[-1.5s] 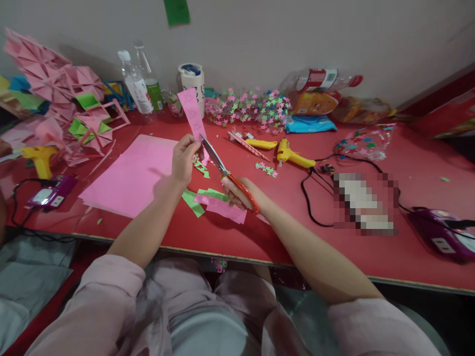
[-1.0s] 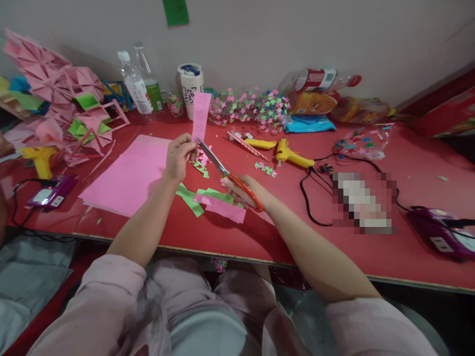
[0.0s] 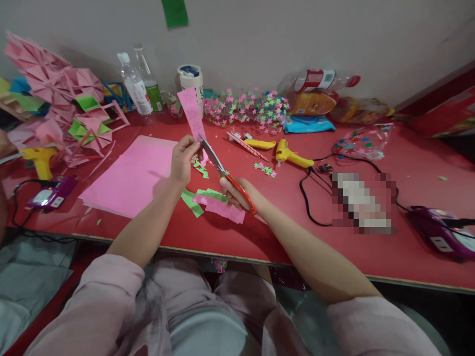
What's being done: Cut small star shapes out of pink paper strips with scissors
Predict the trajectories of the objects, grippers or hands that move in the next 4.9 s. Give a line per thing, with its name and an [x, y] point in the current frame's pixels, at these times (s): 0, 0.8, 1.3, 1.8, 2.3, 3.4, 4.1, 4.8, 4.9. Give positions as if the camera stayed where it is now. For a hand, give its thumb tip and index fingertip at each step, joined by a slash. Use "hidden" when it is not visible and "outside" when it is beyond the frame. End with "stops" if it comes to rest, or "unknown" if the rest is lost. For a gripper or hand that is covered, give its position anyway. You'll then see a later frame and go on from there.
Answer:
long pink paper strip: [193, 116] [191, 117] [190, 115] [205, 113] [212, 121] [215, 130] [216, 143] stops
left hand: [200, 142]/[198, 150] [201, 140]/[196, 151] [199, 140]/[195, 151] [190, 134]/[188, 146] [194, 135]/[192, 144] [191, 138]/[189, 142] stops

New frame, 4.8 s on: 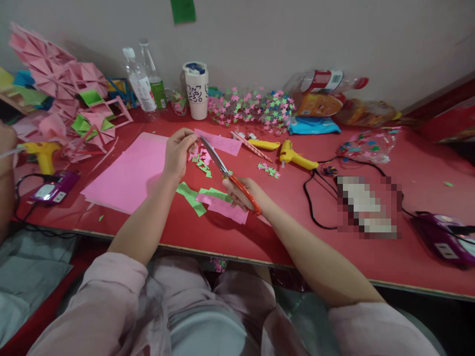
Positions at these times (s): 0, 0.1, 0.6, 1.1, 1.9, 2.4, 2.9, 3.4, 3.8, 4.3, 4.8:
long pink paper strip: [220, 143] [220, 144] [221, 146] [223, 149] [223, 147] [224, 144] [221, 116] stops
left hand: [195, 136]/[195, 141] [195, 136]/[194, 141] [195, 137]/[195, 142] [198, 139]/[198, 145] [198, 140]/[198, 144] [197, 137]/[197, 141] [201, 142]/[200, 145] [200, 144]/[198, 147] [201, 143]/[198, 147] stops

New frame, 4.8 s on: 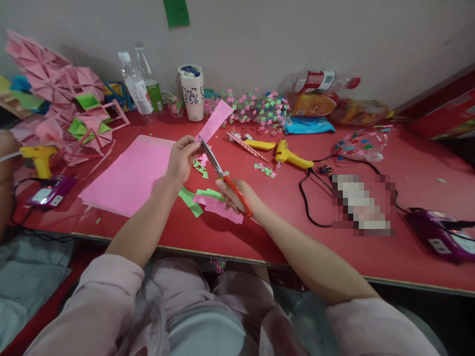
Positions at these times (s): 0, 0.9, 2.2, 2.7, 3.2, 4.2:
red-handled scissors: [223, 176] [243, 161] [244, 158] [237, 163] [225, 175] [224, 175]
long pink paper strip: [215, 121] [225, 203] [227, 208] stops
small pink paper star cutout: hidden hidden [227, 174] [220, 160] [198, 141] [197, 140]
left hand: [200, 144]/[197, 146] [210, 189]/[208, 190] [229, 177]/[223, 179] [220, 162]/[215, 163] [196, 144]/[193, 147] [195, 143]/[193, 147]
right hand: [211, 180]/[225, 192] [230, 163]/[238, 178] [231, 174]/[235, 176] [223, 170]/[235, 180] [213, 186]/[224, 191] [216, 180]/[225, 192]

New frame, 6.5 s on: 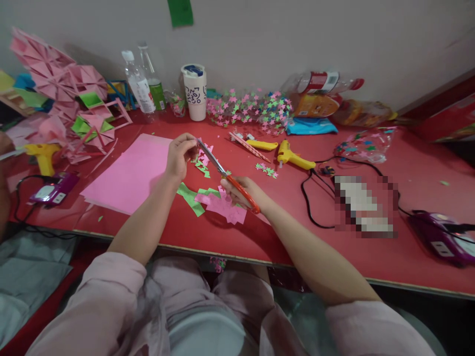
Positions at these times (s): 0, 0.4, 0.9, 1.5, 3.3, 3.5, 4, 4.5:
red-handled scissors: [226, 175] [226, 174] [226, 174] [225, 175] [240, 165] [240, 164] [239, 162] [232, 170]
long pink paper strip: [229, 209] [229, 209] [229, 209] [229, 209] [228, 206] [236, 204] [230, 182] [204, 143]
left hand: [194, 142]/[194, 146] [198, 142]/[196, 146] [199, 143]/[196, 147] [199, 143]/[196, 147] [224, 195]/[223, 190] [224, 192]/[223, 187] [226, 166]/[222, 167] [202, 139]/[200, 139]
right hand: [215, 180]/[228, 191] [217, 179]/[227, 193] [218, 177]/[227, 194] [215, 179]/[228, 193] [228, 165]/[235, 180] [226, 169]/[237, 181] [229, 178]/[236, 180] [219, 178]/[234, 186]

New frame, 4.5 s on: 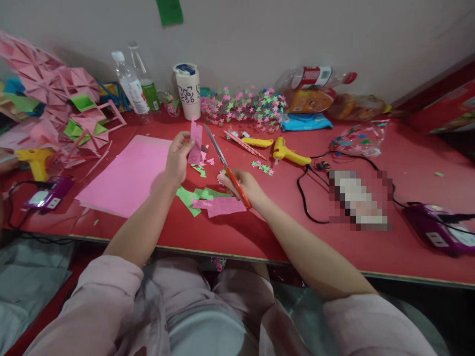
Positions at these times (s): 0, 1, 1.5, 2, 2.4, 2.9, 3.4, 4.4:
left hand: [196, 138]/[194, 139] [194, 136]/[191, 142] [195, 136]/[191, 144] [195, 138]/[191, 144] [196, 141]/[192, 146] [196, 140]/[193, 146] [192, 136]/[189, 144] [197, 136]/[192, 149]
right hand: [214, 176]/[230, 184] [213, 179]/[227, 189] [213, 177]/[226, 189] [214, 179]/[226, 189] [213, 178]/[227, 190] [213, 179]/[225, 190] [212, 177]/[227, 188] [214, 174]/[221, 192]

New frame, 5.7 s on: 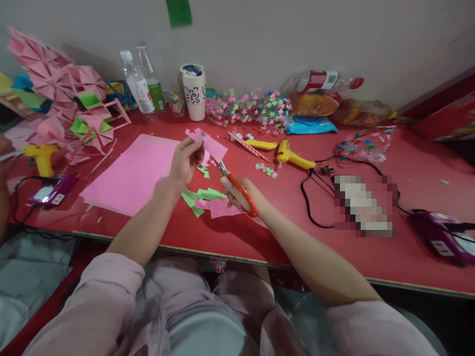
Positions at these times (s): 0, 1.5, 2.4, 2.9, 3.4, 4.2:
long pink paper strip: [210, 144] [200, 137] [201, 136] [203, 141] [203, 140] [202, 144]
left hand: [202, 138]/[196, 150] [198, 139]/[198, 141] [197, 140]/[196, 143] [199, 143]/[198, 147] [199, 143]/[198, 146] [204, 140]/[201, 148]

